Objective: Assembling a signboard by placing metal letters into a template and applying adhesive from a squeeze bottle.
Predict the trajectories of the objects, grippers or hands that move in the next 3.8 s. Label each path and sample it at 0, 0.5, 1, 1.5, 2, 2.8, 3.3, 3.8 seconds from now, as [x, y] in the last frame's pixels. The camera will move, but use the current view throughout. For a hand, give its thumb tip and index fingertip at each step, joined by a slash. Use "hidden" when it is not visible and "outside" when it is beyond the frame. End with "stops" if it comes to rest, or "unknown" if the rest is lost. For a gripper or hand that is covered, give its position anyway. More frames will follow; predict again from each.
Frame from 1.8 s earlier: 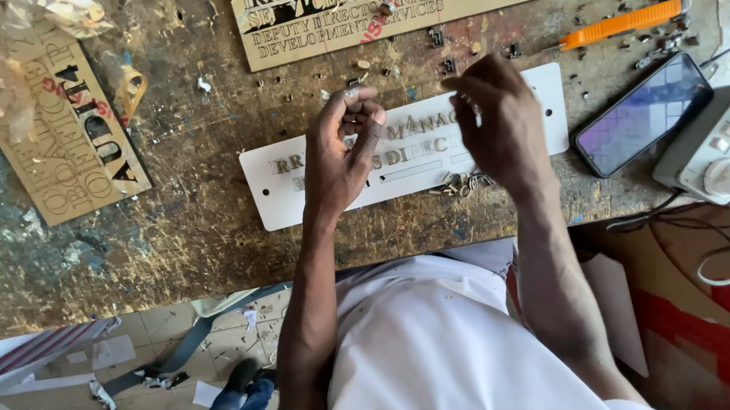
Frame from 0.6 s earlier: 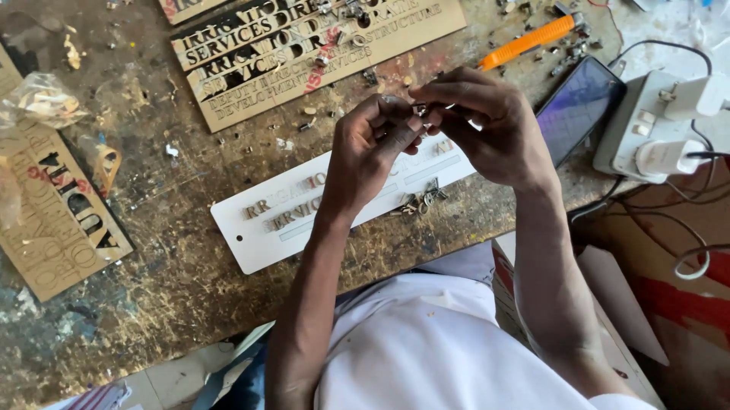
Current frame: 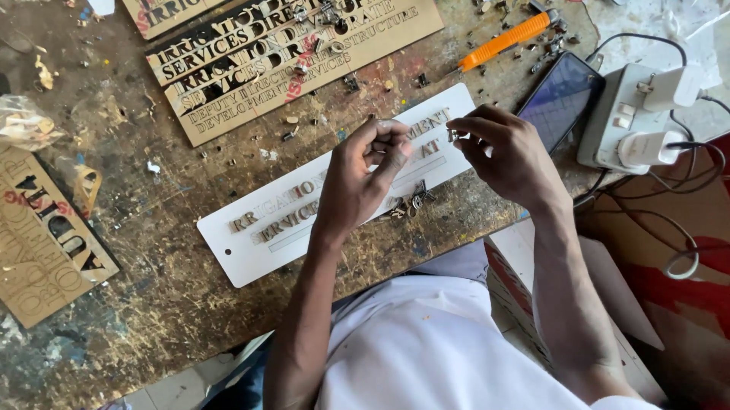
left hand: [408, 149]/[408, 136] [405, 156]/[404, 145] [398, 156]/[399, 145] [397, 159]/[398, 145] [394, 159]/[395, 146] [326, 155]/[332, 140] [305, 152]/[308, 141] [352, 103]/[359, 82]
right hand: [462, 138]/[448, 125] [454, 142]/[443, 137] [453, 143]/[440, 133] [454, 143]/[440, 132] [452, 143]/[440, 131] [457, 144]/[450, 142] [417, 75]/[412, 68] [436, 76]/[428, 67]

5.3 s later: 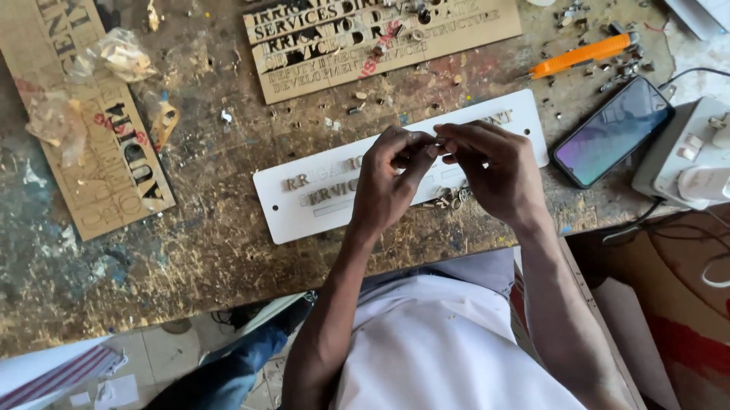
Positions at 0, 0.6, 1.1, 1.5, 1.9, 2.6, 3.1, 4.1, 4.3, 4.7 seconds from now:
metal letter T: [440, 141] [427, 132] [436, 151] [445, 155] [445, 157] [444, 158] [445, 159] [445, 158] [443, 157] hidden
left hand: [435, 149]/[438, 140] [426, 142]/[426, 139] [430, 152]/[429, 149] [425, 159]/[416, 148] [429, 164]/[423, 154] [428, 168]/[422, 163] [433, 168]/[427, 161] [429, 169]/[424, 161] [424, 168]/[423, 160] [406, 166]/[396, 133]
right hand: [454, 143]/[438, 131] [447, 143]/[430, 130] [448, 157]/[435, 146] [455, 160]/[447, 149] [452, 160]/[445, 149] [453, 159]/[445, 149] [452, 160]/[445, 149] [451, 161]/[445, 149] [456, 155]/[447, 142] [414, 175]/[402, 162]

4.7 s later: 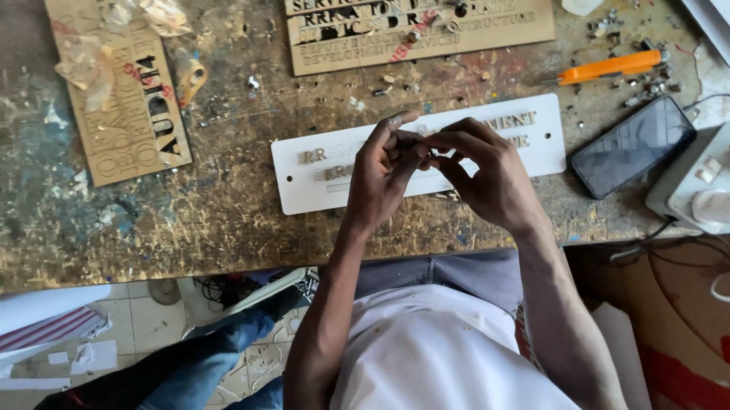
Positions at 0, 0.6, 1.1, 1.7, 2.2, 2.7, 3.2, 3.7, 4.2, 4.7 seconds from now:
metal letter E: hidden [402, 142] [402, 125] [435, 146] [438, 152] stops
left hand: [426, 149]/[421, 116] [398, 147]/[392, 113] [405, 131]/[404, 117] [413, 124]/[415, 112] [396, 122]/[401, 109] [399, 122]/[401, 112] [403, 123]/[406, 113] [394, 120]/[396, 110] [386, 121]/[389, 109] [444, 184]/[446, 168]
right hand: [433, 159]/[424, 143] [408, 150]/[393, 136] [410, 127]/[401, 118] [442, 147]/[438, 138] [442, 157]/[437, 152] [452, 146]/[446, 140] [444, 126]/[446, 127] [441, 125]/[441, 127] [430, 130]/[428, 131] [477, 184]/[470, 169]

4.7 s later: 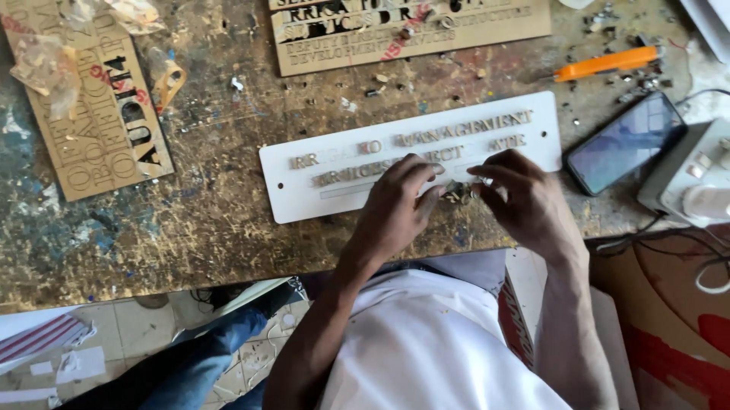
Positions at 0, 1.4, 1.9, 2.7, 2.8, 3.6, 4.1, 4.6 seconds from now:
thin dark metal letter: hidden [440, 180] [427, 189] [289, 156] [277, 159] [293, 143] [283, 117] [321, 128]
round metal letter: hidden [453, 178] [441, 191] [424, 172] [425, 171] [495, 141] [537, 147] [546, 159]
left hand: [444, 187]/[446, 171] [442, 184]/[444, 174] [426, 190]/[432, 183] [288, 166]/[289, 152] [276, 169]/[277, 158] [295, 153]/[299, 146] [280, 124]/[283, 116] [316, 134]/[322, 124]
right hand: [477, 186]/[469, 170] [460, 181]/[459, 173] [452, 192]/[446, 182] [428, 186]/[424, 174] [424, 181]/[422, 166] [492, 152]/[502, 129] [536, 158]/[545, 141] [543, 167]/[555, 152]

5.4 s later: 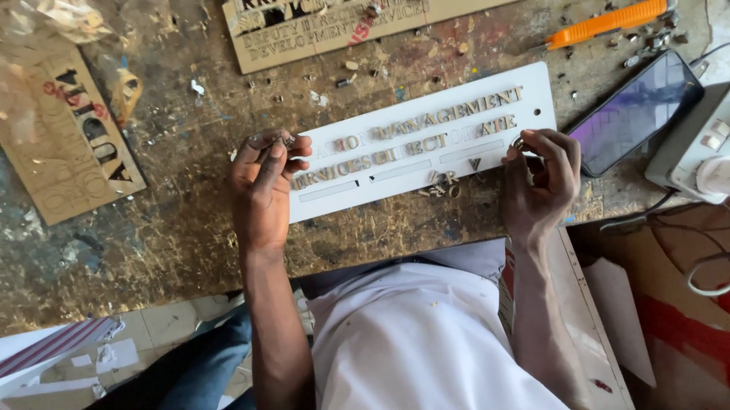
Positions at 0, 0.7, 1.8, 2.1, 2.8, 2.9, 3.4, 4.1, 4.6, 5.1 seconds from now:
thin dark metal letter: [283, 138] [289, 202] [355, 205] [365, 206] [361, 205] stops
round metal letter: [517, 143] [511, 152] [496, 156] [497, 155] [458, 130] [454, 124] [433, 90] [433, 90] [437, 72] [421, 45]
left hand: [279, 147]/[285, 134] [292, 211]/[281, 196] [357, 212]/[353, 196] [368, 215]/[365, 197] [365, 214]/[361, 198] stops
right hand: [520, 146]/[525, 137] [511, 153]/[518, 142] [490, 160]/[500, 146] [495, 158]/[503, 144] [460, 136]/[456, 124] [451, 133]/[449, 120] [450, 122]/[438, 109] [469, 111]/[453, 97] [460, 80]/[436, 74] [420, 55]/[433, 49]

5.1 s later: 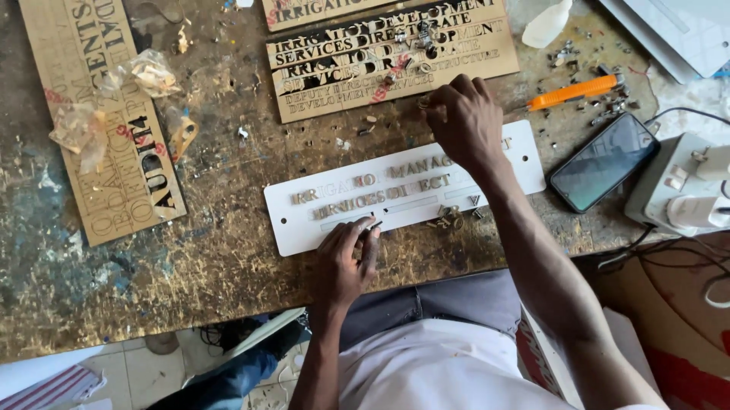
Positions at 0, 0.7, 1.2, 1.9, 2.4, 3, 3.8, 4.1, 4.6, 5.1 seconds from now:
thin dark metal letter: [375, 224] [373, 226] [397, 209] [413, 233] [411, 235] [419, 238] stops
metal letter R: [454, 211] [454, 211] [454, 211] [454, 211] [464, 205] [476, 204] [466, 173] stops
left hand: [375, 234]/[375, 220] [371, 232]/[372, 221] [396, 215]/[395, 203] [413, 237]/[412, 227] [413, 241]/[411, 229] [421, 241]/[416, 235] stops
right hand: [425, 110]/[436, 105] [479, 112]/[481, 97] [528, 165]/[525, 163] [465, 215]/[453, 205] [467, 211]/[460, 200] [482, 206]/[477, 195] [475, 175]/[470, 161] [474, 202]/[475, 190] [485, 203]/[491, 193] [479, 211]/[480, 201]

